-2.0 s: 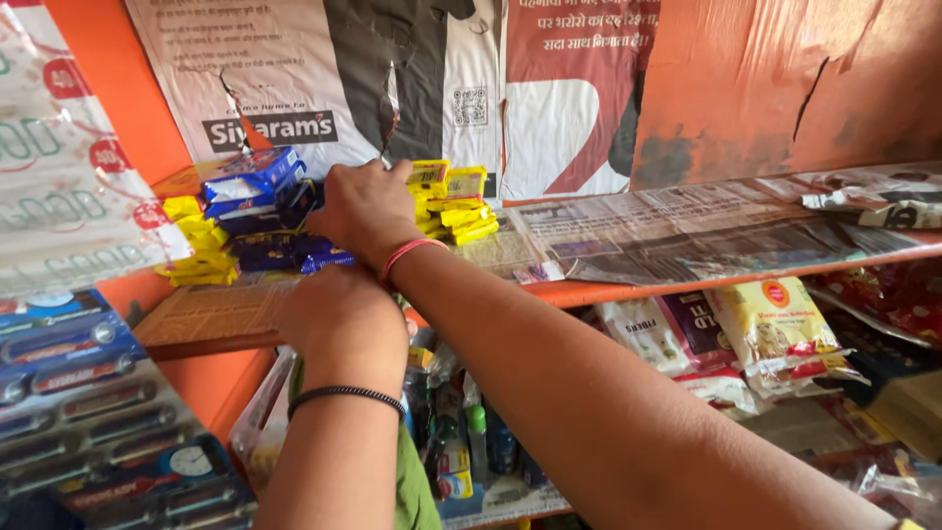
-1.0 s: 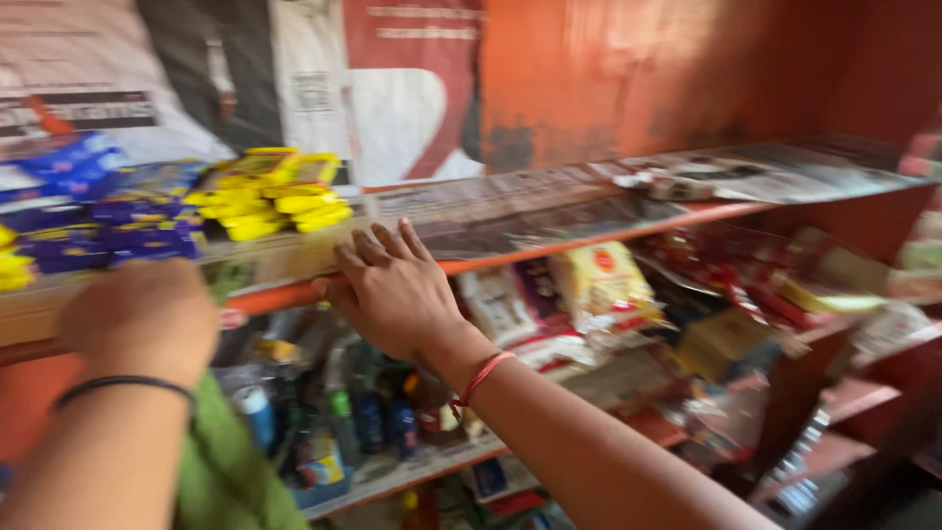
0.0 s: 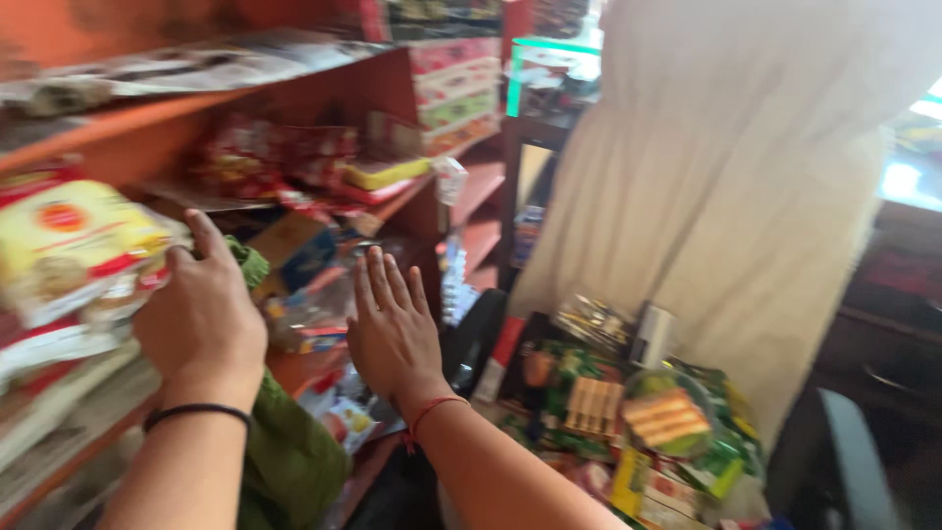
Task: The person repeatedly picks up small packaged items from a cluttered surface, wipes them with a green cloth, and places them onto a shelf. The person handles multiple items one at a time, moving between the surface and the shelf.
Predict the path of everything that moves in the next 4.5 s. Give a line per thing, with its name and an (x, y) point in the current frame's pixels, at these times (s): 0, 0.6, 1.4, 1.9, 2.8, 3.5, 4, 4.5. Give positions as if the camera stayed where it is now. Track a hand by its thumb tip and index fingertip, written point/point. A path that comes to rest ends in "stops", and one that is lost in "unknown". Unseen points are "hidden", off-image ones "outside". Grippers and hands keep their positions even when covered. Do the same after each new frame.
green cloth: (291, 434) (481, 376) (633, 371) (664, 386) (667, 373) (706, 410) (656, 364) (654, 324)
blue Rin soap bar: hidden outside outside outside outside (845, 340) (808, 295) (843, 251)
left hand: (217, 286)/(185, 208) (549, 282)/(547, 239) (728, 305)/(730, 284) (772, 347)/(775, 326) (769, 352)/(766, 341) (785, 305)/(753, 290) (731, 227)/(710, 210) (690, 174)/(650, 204)
right hand: (353, 323)/(364, 259) (590, 336)/(609, 290) (744, 436)/(768, 405) (751, 495)/(771, 458) outside/(748, 514) (785, 330)/(801, 336) (767, 258)/(738, 261) (811, 234)/(763, 248)

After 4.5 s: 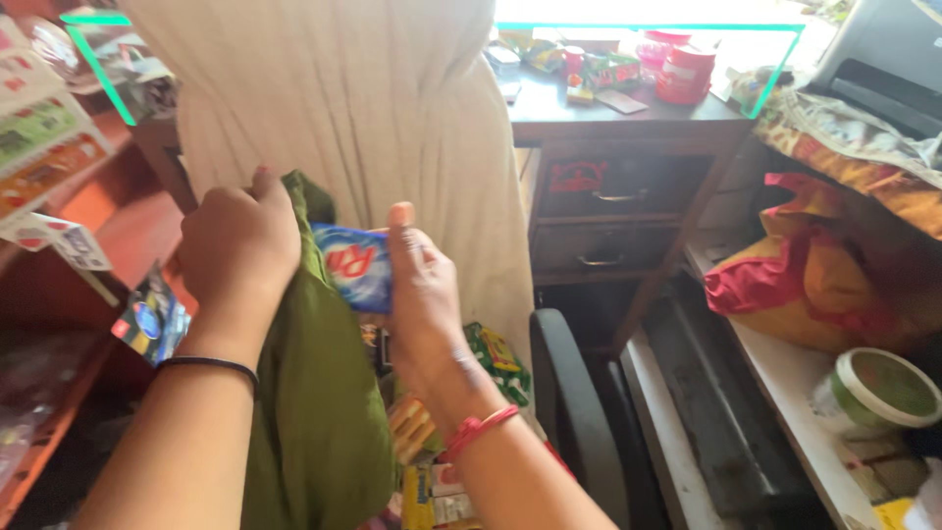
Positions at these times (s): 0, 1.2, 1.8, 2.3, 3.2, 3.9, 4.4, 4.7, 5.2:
green cloth: (316, 368) (370, 384) (315, 433) (329, 434) (403, 285) (329, 361) (311, 372) (283, 376) outside
blue Rin soap bar: (353, 268) hidden (352, 388) (358, 384) hidden (385, 332) (375, 312) (353, 309) outside
left hand: (265, 169)/(252, 219) (343, 257)/(310, 272) (293, 251)/(250, 233) (317, 260)/(260, 260) (435, 269)/(390, 230) (297, 262)/(270, 319) (256, 251)/(248, 272) (293, 278)/(261, 240) outside
right hand: (404, 211)/(375, 240) (370, 315)/(320, 316) (353, 318)/(303, 316) (366, 305)/(320, 308) (397, 276)/(360, 282) (345, 302)/(346, 311) (430, 284)/(381, 270) (403, 277)/(362, 261) (87, 413)/(53, 356)

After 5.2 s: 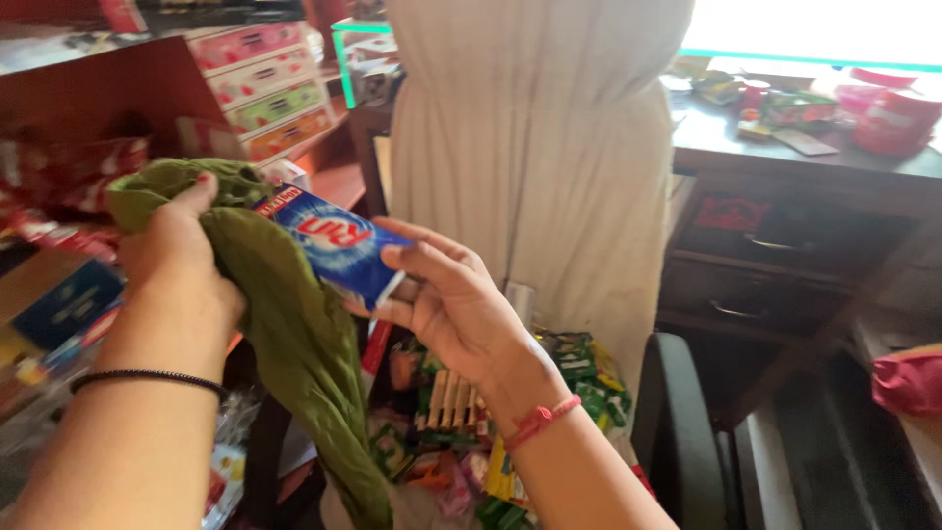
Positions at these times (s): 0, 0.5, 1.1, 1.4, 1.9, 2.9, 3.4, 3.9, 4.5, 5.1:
green cloth: (287, 309) outside hidden hidden hidden hidden hidden outside (142, 339) (448, 278)
blue Rin soap bar: (336, 243) outside hidden hidden hidden hidden hidden hidden hidden hidden
left hand: (207, 176)/(191, 176) outside unknown
right hand: (393, 246)/(368, 216) (73, 265)/(64, 233) unknown

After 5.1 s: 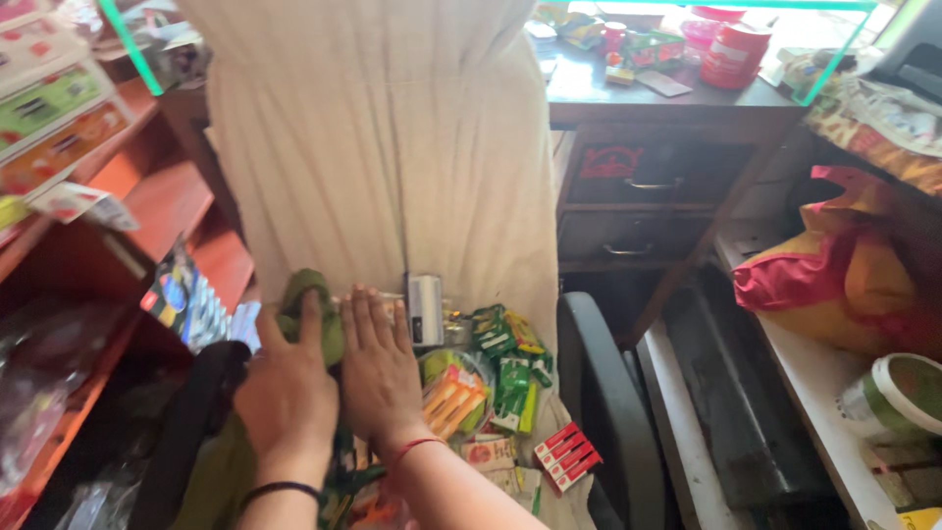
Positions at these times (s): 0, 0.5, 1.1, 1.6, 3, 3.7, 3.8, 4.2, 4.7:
green cloth: (306, 317) (406, 276) (420, 291) (431, 258) (382, 279) (477, 200) (471, 181) (509, 219) (409, 215)
blue Rin soap bar: (424, 309) (424, 309) (435, 286) (457, 283) (430, 283) (447, 216) (450, 205) (463, 157) (250, 261)
left hand: (307, 362)/(313, 297) (400, 306)/(399, 251) (420, 307)/(405, 251) (442, 275)/(409, 229) (398, 148)/(424, 169) (482, 239)/(455, 177) (478, 225)/(445, 165) (516, 249)/(485, 197) (394, 249)/(372, 198)
right hand: (342, 357)/(351, 293) (426, 311)/(447, 275) (437, 320)/(467, 273) (473, 280)/(447, 269) (467, 228)/(414, 249) (473, 218)/(425, 198) (469, 208)/(413, 193) (520, 205)/(448, 180) (424, 217)/(357, 202)

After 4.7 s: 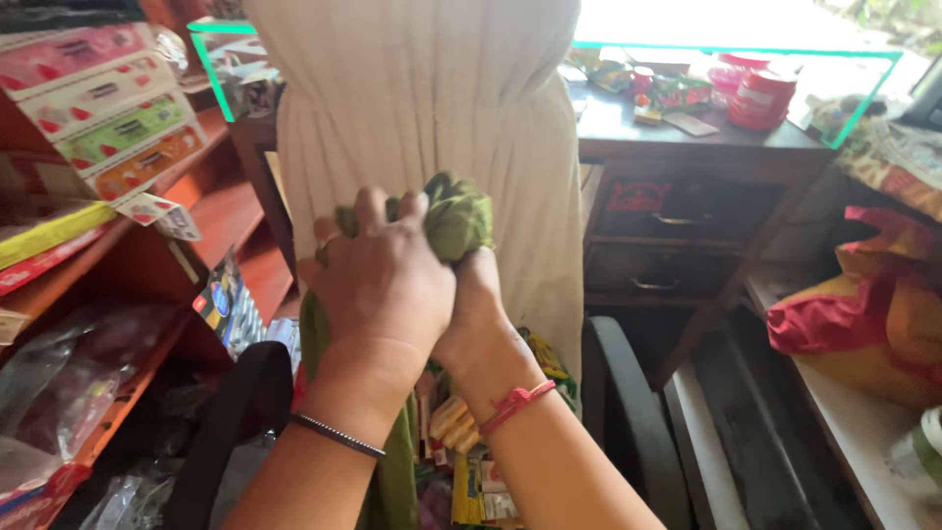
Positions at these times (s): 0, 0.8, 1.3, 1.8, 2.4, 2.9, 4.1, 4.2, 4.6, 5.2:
green cloth: (442, 224) outside hidden hidden hidden hidden hidden hidden hidden outside
blue Rin soap bar: (305, 253) outside hidden hidden hidden hidden hidden hidden hidden hidden
left hand: (426, 253)/(409, 208) outside unknown
right hand: (454, 229)/(396, 212) outside unknown

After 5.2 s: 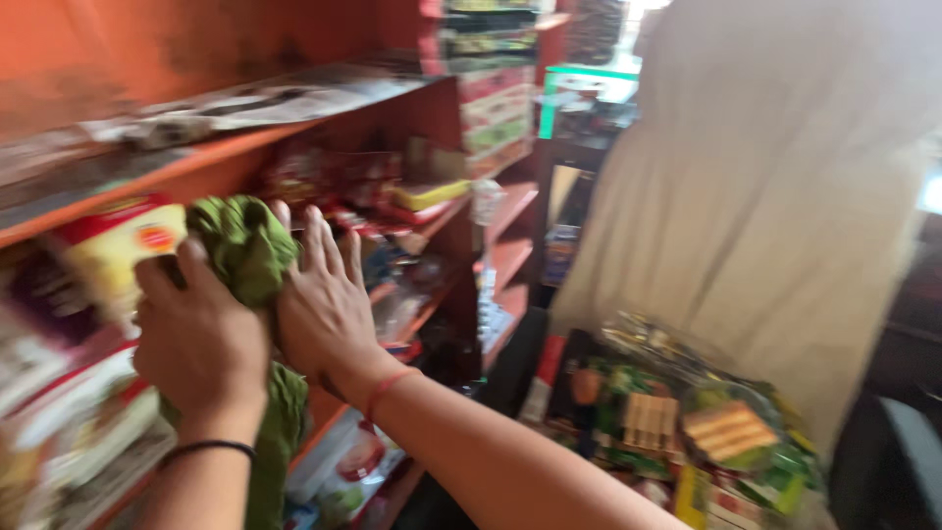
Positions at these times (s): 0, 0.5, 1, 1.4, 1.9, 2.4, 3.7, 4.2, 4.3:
green cloth: (247, 272) (541, 290) (644, 337) (652, 346) (727, 329) (768, 339) (781, 299) (748, 273) (731, 307)
small green packet: hidden (744, 407) (744, 407) (744, 407) (744, 407) (759, 392) (746, 362) (714, 319) (713, 318)
left hand: (220, 280)/(188, 242) (529, 305)/(515, 272) (636, 363)/(625, 320) (647, 377)/(635, 335) (718, 334)/(715, 314) (768, 351)/(758, 324) (804, 311)/(778, 291) (772, 248)/(733, 259) (765, 243)/(723, 257)
right hand: (278, 305)/(276, 216) (547, 328)/(557, 269) (641, 378)/(646, 337) (655, 390)/(665, 354) (714, 369)/(723, 338) (765, 369)/(770, 360) (801, 335)/(792, 335) (819, 273)/(759, 263) (821, 261)/(768, 265)

